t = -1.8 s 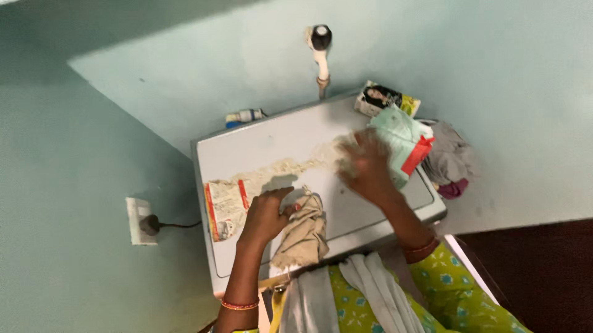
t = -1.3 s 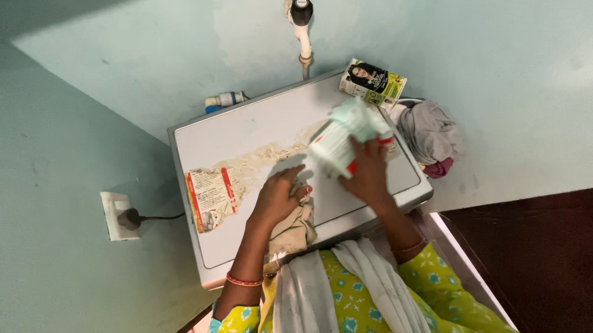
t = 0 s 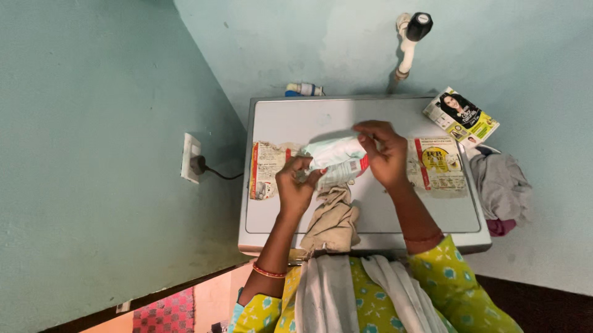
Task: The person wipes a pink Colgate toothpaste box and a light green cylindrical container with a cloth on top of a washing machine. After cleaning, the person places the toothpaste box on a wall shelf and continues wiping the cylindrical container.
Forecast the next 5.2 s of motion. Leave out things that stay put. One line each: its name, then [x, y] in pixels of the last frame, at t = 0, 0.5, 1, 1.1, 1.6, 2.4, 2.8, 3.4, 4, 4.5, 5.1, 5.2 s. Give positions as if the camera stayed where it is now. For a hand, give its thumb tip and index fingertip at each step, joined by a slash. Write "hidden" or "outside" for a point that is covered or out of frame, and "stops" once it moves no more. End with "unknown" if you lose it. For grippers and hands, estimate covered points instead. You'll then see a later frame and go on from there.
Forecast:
light green and red soft packet: [335, 159] [334, 158] [333, 160] [337, 158] [337, 159] [345, 166] [349, 165] [340, 163] [326, 160] [321, 164] [331, 163] [318, 177]
beige wiping cloth: [332, 222] [332, 222] [332, 222] [332, 222] [332, 222] [332, 222] [332, 222] [332, 222] [332, 222] [326, 208] [296, 158] [314, 140]
left hand: [322, 171]/[312, 163] [347, 185]/[324, 180] [325, 186]/[320, 187] [333, 193]/[325, 183] [332, 178]/[332, 176] [332, 172]/[335, 158] [349, 173]/[345, 167] [340, 158]/[308, 145] [319, 185]/[306, 150] [314, 191]/[296, 151] [321, 184]/[306, 164] [327, 196]/[302, 166]
right hand: [362, 138]/[358, 130] [353, 172]/[349, 151] [358, 162]/[357, 157] [364, 158]/[364, 152] [362, 151]/[363, 148] [358, 170]/[360, 169] [356, 162]/[355, 152] [349, 151]/[352, 128] [342, 168]/[345, 152] [318, 233]/[322, 213] [304, 186]/[299, 169] [321, 160]/[321, 145]

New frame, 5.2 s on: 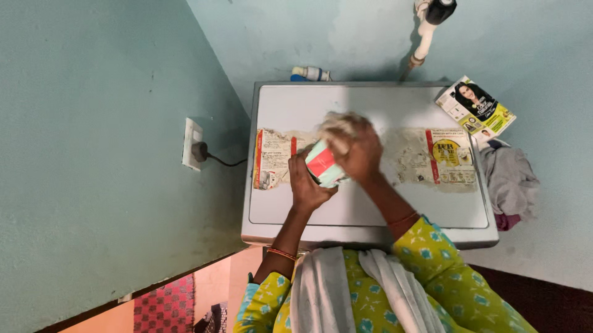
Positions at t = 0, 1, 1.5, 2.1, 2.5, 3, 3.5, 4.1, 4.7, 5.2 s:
light green and red soft packet: [326, 163] [329, 151] [328, 163] [334, 148] [321, 150] [319, 152] [321, 172] [330, 167] [326, 163] [319, 172]
beige wiping cloth: [340, 131] [381, 126] [338, 126] [344, 117] [345, 142] [347, 144] [305, 149] [346, 135] [336, 134] [325, 149]
left hand: [333, 182]/[310, 150] [320, 162]/[305, 145] [326, 165]/[311, 153] [338, 157]/[327, 147] [311, 145]/[305, 121] [320, 181]/[297, 137] [322, 198]/[301, 156] [327, 194]/[309, 155] [326, 186]/[301, 148] [321, 168]/[303, 144]
right hand: [330, 145]/[330, 129] [370, 128]/[376, 119] [333, 130]/[337, 120] [350, 116]/[347, 112] [337, 136]/[336, 123] [340, 135]/[340, 124] [301, 157]/[302, 141] [343, 127]/[344, 126] [330, 134]/[330, 123] [320, 166]/[322, 149]

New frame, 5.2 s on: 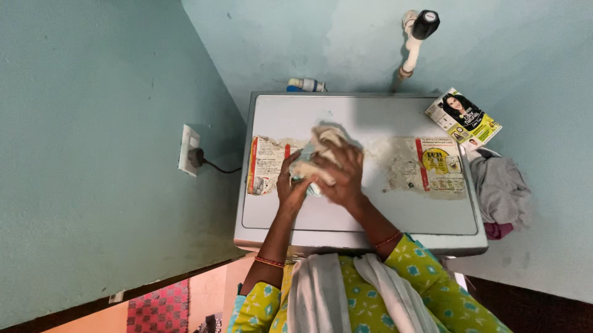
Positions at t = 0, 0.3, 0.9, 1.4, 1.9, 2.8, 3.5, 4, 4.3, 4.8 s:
light green and red soft packet: [315, 179] [331, 169] [333, 176] [332, 168] [333, 175] [334, 177] [330, 179] [330, 180] [339, 177] [332, 181]
beige wiping cloth: [320, 154] [362, 152] [336, 142] [360, 153] [364, 168] [361, 144] [348, 149] [357, 172] [366, 155] [340, 150]
left hand: [316, 174]/[299, 151] [333, 191]/[309, 152] [334, 200]/[320, 162] [303, 191]/[324, 159] [323, 170]/[307, 151] [309, 174]/[308, 166] [314, 171]/[298, 160] [331, 200]/[312, 174] [340, 200]/[319, 172] [343, 198]/[317, 173]
right hand: [315, 172]/[317, 155] [364, 139]/[360, 137] [331, 147]/[337, 138] [360, 152]/[356, 144] [361, 167]/[359, 161] [357, 141]/[364, 138] [345, 150]/[346, 149] [357, 180]/[357, 168] [362, 158]/[367, 148] [336, 166]/[340, 150]

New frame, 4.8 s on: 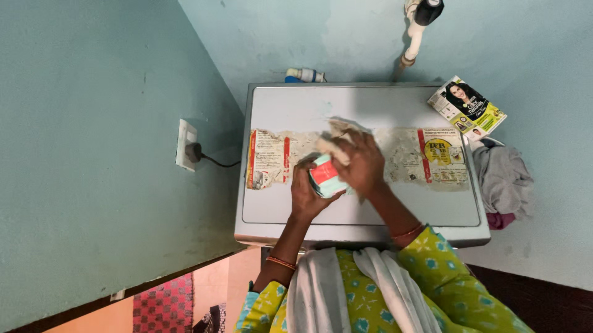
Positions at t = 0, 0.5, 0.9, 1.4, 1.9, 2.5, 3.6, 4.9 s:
light green and red soft packet: [329, 174] [357, 167] [335, 175] [343, 169] [340, 169] [332, 180] [335, 178] [363, 160]
beige wiping cloth: [337, 142] [314, 160] [343, 142] [388, 169] [419, 178] [419, 178] [419, 178] [409, 143]
left hand: [341, 191]/[314, 166] [314, 181]/[315, 169] [346, 191]/[312, 167] [346, 186]/[316, 168] [334, 176]/[302, 160] [324, 184]/[321, 172] [317, 170]/[316, 154] [376, 184]/[352, 164]
right hand: [333, 159]/[337, 141] [311, 186]/[310, 161] [342, 149]/[343, 134] [381, 167]/[377, 158] [369, 189]/[372, 171] [359, 192]/[360, 176] [343, 188]/[343, 170] [403, 162]/[401, 137]

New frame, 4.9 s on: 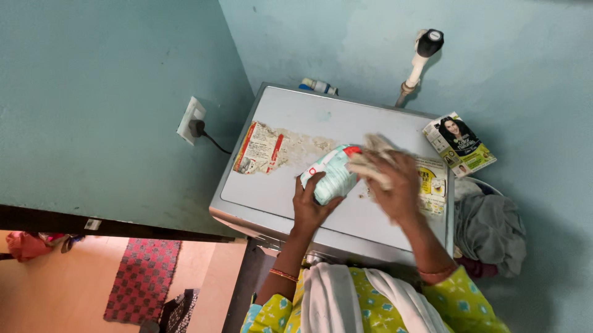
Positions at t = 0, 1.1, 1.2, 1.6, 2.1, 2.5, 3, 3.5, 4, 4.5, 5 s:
light green and red soft packet: [333, 173] [330, 177] [332, 174] [326, 174] [310, 183] [316, 178] [312, 182] [328, 164] [298, 170] [306, 172] [329, 163]
beige wiping cloth: [373, 163] [333, 142] [345, 145] [366, 177] [319, 154] [324, 144] [318, 147] [307, 175] [310, 160] [335, 149] [361, 166]
left hand: [341, 200]/[321, 175] [339, 197]/[322, 173] [339, 196]/[320, 172] [321, 180]/[304, 167] [301, 172]/[295, 167] [302, 172]/[298, 167] [300, 175]/[298, 168] [297, 177]/[294, 168] [282, 168]/[292, 165] [283, 171]/[291, 167] [353, 195]/[333, 162]
right hand: [368, 182]/[369, 157] [332, 147]/[334, 138] [339, 141]/[338, 139] [358, 159]/[355, 156] [310, 175]/[301, 159] [322, 155]/[316, 144] [311, 171]/[304, 160] [300, 198]/[294, 187] [293, 183]/[290, 176] [327, 156]/[329, 147] [365, 156]/[361, 147]

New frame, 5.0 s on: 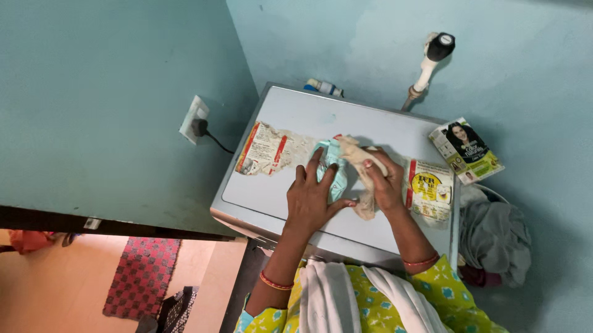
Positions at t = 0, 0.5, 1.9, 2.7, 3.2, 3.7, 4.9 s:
light green and red soft packet: [330, 168] [335, 168] [310, 180] [318, 182] [317, 182] [312, 184] [317, 185]
beige wiping cloth: [362, 172] [319, 178] [346, 183] [347, 178] [346, 177] [347, 175] [334, 155]
left hand: [352, 202]/[333, 168] [336, 211]/[325, 195] [299, 176]/[280, 161] [300, 170]/[303, 162] [301, 170]/[301, 167] [306, 186]/[294, 172] [325, 202]/[295, 174]
right hand: [366, 162]/[362, 153] [317, 193]/[311, 180] [338, 174]/[340, 162] [340, 173]/[342, 162] [338, 171]/[339, 159] [338, 171]/[336, 159] [328, 166]/[331, 155]

